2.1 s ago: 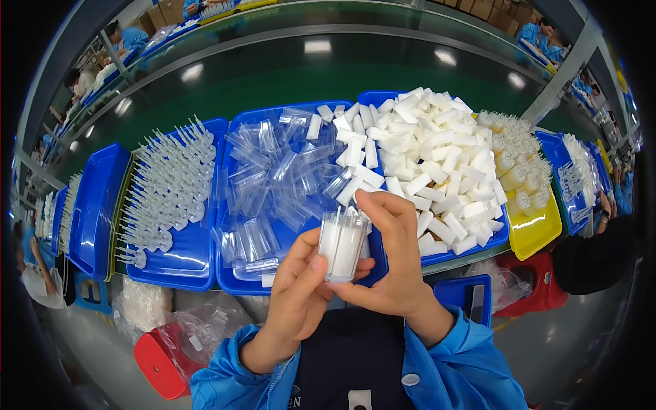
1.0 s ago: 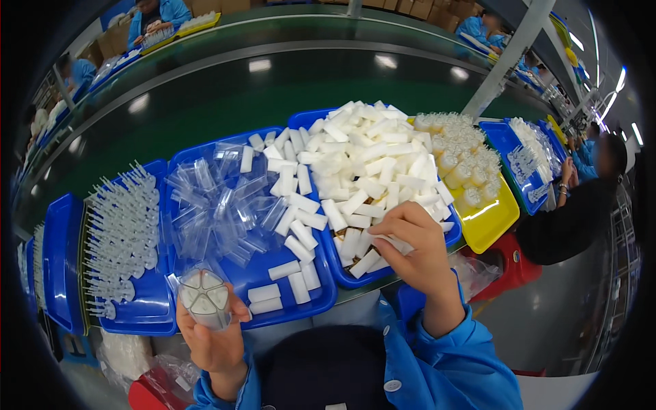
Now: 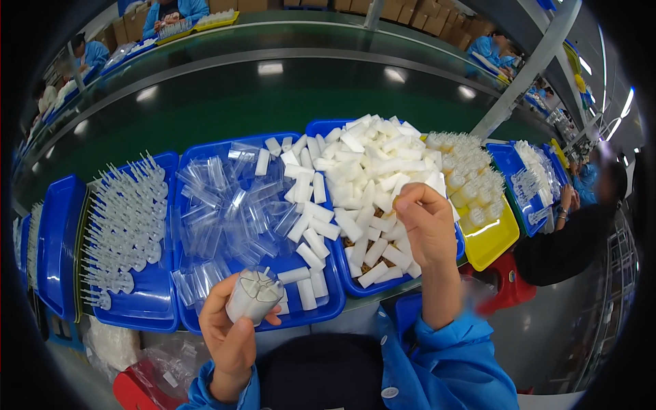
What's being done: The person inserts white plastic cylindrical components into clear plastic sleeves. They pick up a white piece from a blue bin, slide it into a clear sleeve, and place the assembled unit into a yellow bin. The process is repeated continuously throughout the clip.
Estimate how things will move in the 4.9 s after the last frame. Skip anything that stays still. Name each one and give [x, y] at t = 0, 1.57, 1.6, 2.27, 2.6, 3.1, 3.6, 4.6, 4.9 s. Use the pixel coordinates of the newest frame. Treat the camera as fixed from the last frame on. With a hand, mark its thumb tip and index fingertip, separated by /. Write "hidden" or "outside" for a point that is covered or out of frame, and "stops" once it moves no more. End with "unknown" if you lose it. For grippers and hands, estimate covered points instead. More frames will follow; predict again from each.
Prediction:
bundle of white pieces in clear sleeves: [254, 296] [250, 286] [257, 292] [292, 309] [334, 309] [509, 220] hidden hidden hidden
yellow rubber band: [400, 203] [287, 315] [293, 319] [295, 307] [328, 308] hidden hidden hidden hidden
white pronged plastic holder: [150, 249] [150, 249] [150, 249] [150, 249] [150, 249] [150, 249] [150, 249] [149, 251] [147, 272]
left hand: [248, 320]/[244, 273] [232, 303]/[260, 267] [228, 299]/[254, 263] [298, 322]/[287, 303] [312, 336]/[281, 279] [254, 315]/[239, 289] [160, 277]/[143, 268] [164, 262]/[145, 260] [168, 284]/[148, 276]
right hand: [397, 208]/[405, 206] [346, 327]/[341, 331] [360, 327]/[355, 338] [305, 327]/[291, 274] [338, 336]/[355, 288] [504, 219]/[511, 216] [516, 207]/[526, 195] [403, 220]/[393, 204] [393, 244]/[381, 227]

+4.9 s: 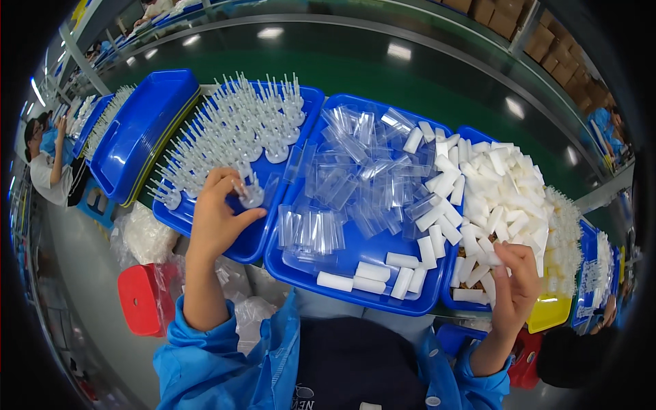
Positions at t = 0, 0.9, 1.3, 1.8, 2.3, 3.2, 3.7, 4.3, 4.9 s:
white pronged plastic holder: [249, 191] [414, 279] [413, 280] [415, 290] [418, 278] [411, 281] [414, 288] [409, 279] [407, 280]
white wedge-shaped piece: [494, 256] [455, 282] [435, 288] [423, 299] [413, 290] [414, 293] [415, 306] [410, 290] [411, 292]
white wedge-shaped piece: hidden hidden hidden hidden [468, 238] [449, 283] [417, 294] [410, 279] [411, 279]
white wedge-shaped piece: hidden hidden hidden hidden hidden [482, 247] [482, 247] [476, 248] [477, 265]
left hand: [259, 211]/[241, 194] [387, 296]/[394, 259] [390, 298]/[402, 260] [401, 313]/[409, 274] [392, 300]/[396, 265] [392, 303]/[398, 263] [393, 311]/[404, 272] [389, 302]/[393, 272] [390, 306]/[397, 263]
right hand: [498, 270]/[498, 250] [461, 289]/[473, 275] [443, 297]/[453, 283] [428, 305]/[438, 290] [468, 248]/[473, 232] [460, 292]/[465, 272] [439, 299]/[439, 291] [475, 249]/[481, 242] [481, 266]/[471, 255]

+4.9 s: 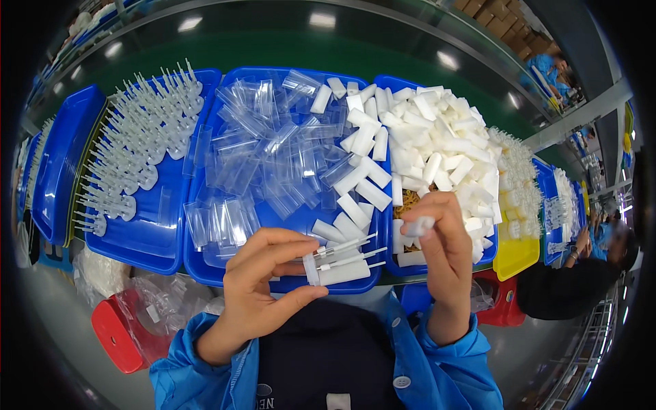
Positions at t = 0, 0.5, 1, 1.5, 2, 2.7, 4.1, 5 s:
white pronged plastic holder: [327, 264] [329, 267] [321, 264] [320, 262] [324, 266] [329, 272] [318, 264] [291, 270]
white wedge-shaped piece: [344, 272] [348, 276] [339, 273] [339, 271] [342, 276] [345, 281] [338, 277] [310, 280]
white wedge-shaped piece: [417, 228] [370, 257] [337, 259] [331, 248] [336, 249] [341, 252] [331, 244] [301, 249]
white wedge-shaped piece: hidden hidden [409, 228] [406, 230] [397, 239] [346, 269] hidden hidden
white wedge-shaped piece: hidden hidden hidden hidden hidden hidden [370, 251] [310, 265]
left hand: [325, 290]/[318, 242] [328, 289]/[319, 249] [321, 287]/[311, 248] [318, 288]/[305, 240] [323, 291]/[314, 248] [329, 293]/[322, 249] [319, 290]/[308, 241] [292, 291]/[276, 245]
right hand: [424, 226]/[409, 217] [389, 262]/[393, 248] [417, 239]/[418, 223] [405, 238]/[413, 219] [415, 240]/[419, 231] [367, 278]/[368, 256] [386, 259]/[393, 245] [353, 270]/[343, 263]

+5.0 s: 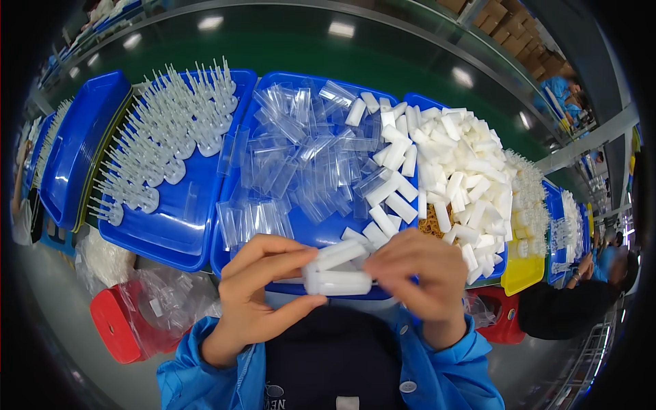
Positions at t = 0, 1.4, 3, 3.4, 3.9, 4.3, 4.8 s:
white pronged plastic holder: [324, 274] [321, 257] [335, 255] [344, 253] [333, 244] [311, 244] [249, 204]
white wedge-shaped piece: [342, 284] [338, 268] [346, 258] [355, 254] [343, 243] [321, 243] [265, 212]
white wedge-shaped piece: [339, 254] [334, 235] hidden hidden hidden hidden hidden
white wedge-shaped piece: [343, 270] [336, 251] [343, 240] [348, 239] [335, 231] [311, 231] [251, 194]
clear plastic sleeve: hidden [403, 245] [381, 233] [355, 248] [341, 238] [317, 238] [247, 192]
left hand: [322, 294]/[312, 249] [323, 278]/[320, 240] [341, 280]/[328, 241] [351, 273]/[334, 245] [339, 268]/[321, 244] [314, 265]/[282, 238] [236, 222]/[223, 189]
right hand: [383, 277]/[376, 269] [401, 255]/[410, 231] [357, 263]/[395, 201] [324, 273]/[383, 202] [318, 269]/[390, 196] [315, 273]/[357, 196] [323, 178]/[325, 153]

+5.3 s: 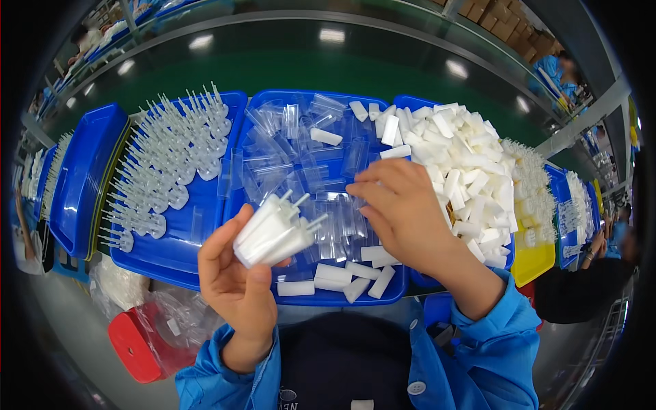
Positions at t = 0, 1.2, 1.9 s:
white pronged plastic holder: [266, 237] [347, 270] [353, 269]
white wedge-shaped piece: [284, 245] [360, 279] [363, 276]
white wedge-shaped piece: [268, 232] [355, 263] [361, 264]
clear plastic sleeve: hidden [419, 251] [405, 258]
left hand: [264, 266]/[232, 220] [345, 292]/[338, 252] [350, 294]/[352, 260]
right hand: [376, 208]/[360, 187] [439, 257]/[443, 234] [422, 267]/[429, 244]

